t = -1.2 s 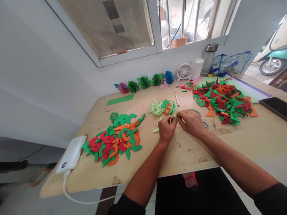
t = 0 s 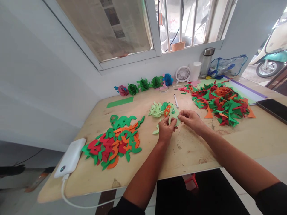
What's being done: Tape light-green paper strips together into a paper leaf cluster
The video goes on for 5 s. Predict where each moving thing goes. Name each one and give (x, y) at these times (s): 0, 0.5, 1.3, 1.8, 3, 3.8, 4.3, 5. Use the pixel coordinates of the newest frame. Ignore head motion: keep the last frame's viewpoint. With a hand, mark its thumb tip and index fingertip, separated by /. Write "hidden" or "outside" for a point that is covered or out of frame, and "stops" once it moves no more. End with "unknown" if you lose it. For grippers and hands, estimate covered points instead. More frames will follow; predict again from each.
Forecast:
light-green curved paper strip: (174, 116) (176, 115) (174, 118) (181, 123) (186, 117) (185, 119) (164, 118) (132, 137)
left hand: (178, 119)/(176, 122) (175, 116)/(176, 118) (176, 117)/(173, 122) (184, 122)/(182, 127) (184, 123)/(186, 129) (183, 125)/(185, 129) (171, 118)/(171, 126) (126, 137)/(123, 139)
right hand: (178, 117)/(179, 120) (178, 117)/(181, 120) (178, 115)/(179, 121) (179, 113)/(181, 117) (186, 107)/(186, 110) (185, 110)/(186, 115) (191, 105)/(189, 110) (189, 107)/(188, 111)

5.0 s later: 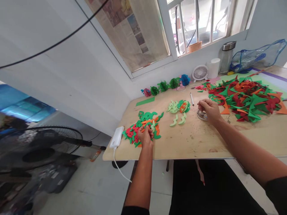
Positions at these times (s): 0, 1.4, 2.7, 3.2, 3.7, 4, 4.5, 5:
light-green curved paper strip: (153, 125) hidden hidden (182, 110) (190, 106) (188, 108) (188, 114) (187, 121)
blue-handled thread snips: (203, 116) (203, 116) (203, 116) (203, 116) (203, 116) (203, 116) (201, 112) (211, 105)
left hand: (149, 125)/(147, 127) (175, 122)/(174, 122) (172, 124)/(174, 123) (184, 117)/(182, 115) (193, 111)/(191, 113) (190, 105)/(188, 107) (187, 110)/(187, 106) (198, 117)/(199, 115)
right hand: (199, 102)/(198, 105) (197, 102)/(197, 106) (196, 102)/(196, 107) (188, 109)/(188, 112) (193, 106)/(193, 110) (203, 98)/(203, 102) (203, 115)/(203, 114) (210, 107)/(209, 107)

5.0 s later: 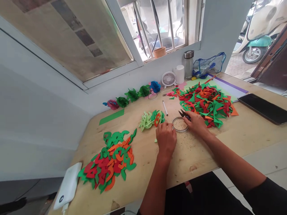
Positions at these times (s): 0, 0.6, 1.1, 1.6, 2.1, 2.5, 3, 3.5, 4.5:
white tape roll: (180, 124) (176, 117) (177, 117) (179, 118) (177, 119) (176, 119) (176, 119) (173, 119) (172, 119)
blue-handled thread snips: (185, 116) (191, 115) (192, 114) (193, 115) (193, 115) (189, 118) (192, 115) (188, 117) (187, 117)
left hand: (175, 131)/(175, 127) (178, 123)/(179, 124) (180, 126)/(182, 128) (183, 128)/(184, 127) (182, 127)/(180, 122) (181, 126)/(179, 124) (179, 126)/(179, 121) stops
right hand: (184, 118)/(183, 117) (188, 109)/(187, 110) (184, 112)/(185, 115) (184, 113)/(186, 118) (184, 112)/(184, 116) (179, 119)/(183, 122) (181, 115)/(184, 119) (180, 119)/(180, 120) (179, 121)/(180, 120)

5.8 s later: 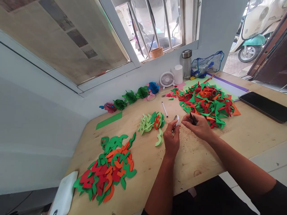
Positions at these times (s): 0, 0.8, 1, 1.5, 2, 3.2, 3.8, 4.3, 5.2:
white tape roll: (176, 122) (173, 123) (172, 123) (171, 123) (173, 125) (173, 126) stops
blue-handled thread snips: (193, 119) (187, 118) (184, 121) (184, 121) (183, 123) (181, 119) (181, 118) (179, 121) (179, 120)
left hand: (179, 127)/(179, 122) (175, 126)/(175, 121) (174, 126)/(174, 121) (173, 126)/(173, 122) (175, 127)/(175, 123) stops
right hand: (182, 122)/(183, 124) (182, 119)/(180, 119) (180, 123)/(178, 124) (178, 122)/(176, 125) (181, 117)/(178, 126) (180, 118)/(180, 127) stops

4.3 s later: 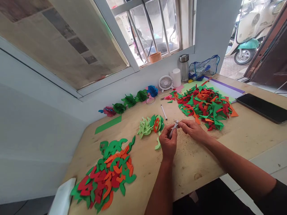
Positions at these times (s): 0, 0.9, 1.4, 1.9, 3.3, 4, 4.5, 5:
white tape roll: (173, 130) (173, 130) (172, 130) (172, 130) (172, 131) (177, 128) (183, 133) (179, 135)
blue-handled thread snips: (178, 123) (178, 123) (178, 123) (178, 124) (182, 121) (185, 120) (184, 119) (184, 129)
left hand: (177, 129)/(176, 126) (176, 129)/(175, 126) (176, 129)/(174, 126) (175, 129)/(174, 125) (175, 130)/(176, 126) (184, 131)/(188, 128) (183, 131)/(183, 125) (174, 127)/(173, 125)
right hand: (178, 123)/(178, 130) (178, 125)/(180, 130) (177, 126)/(180, 130) (177, 127)/(179, 130) (181, 121)/(185, 123) (181, 121)/(184, 122) (181, 120)/(183, 126) (181, 121)/(179, 133)

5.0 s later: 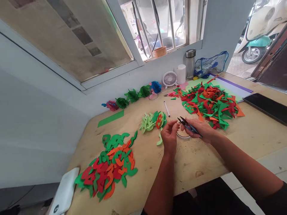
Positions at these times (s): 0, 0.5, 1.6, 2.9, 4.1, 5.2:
blue-handled thread snips: (188, 126) (188, 128) (181, 123) (182, 124) stops
left hand: (177, 123)/(177, 122) (177, 124)/(177, 122) (176, 124)/(171, 120) (172, 123)/(171, 120) (174, 123)/(170, 119) (176, 127)/(175, 119)
right hand: (185, 118)/(182, 130) (184, 119)/(182, 133) (181, 124)/(184, 132) (180, 126)/(181, 129) stops

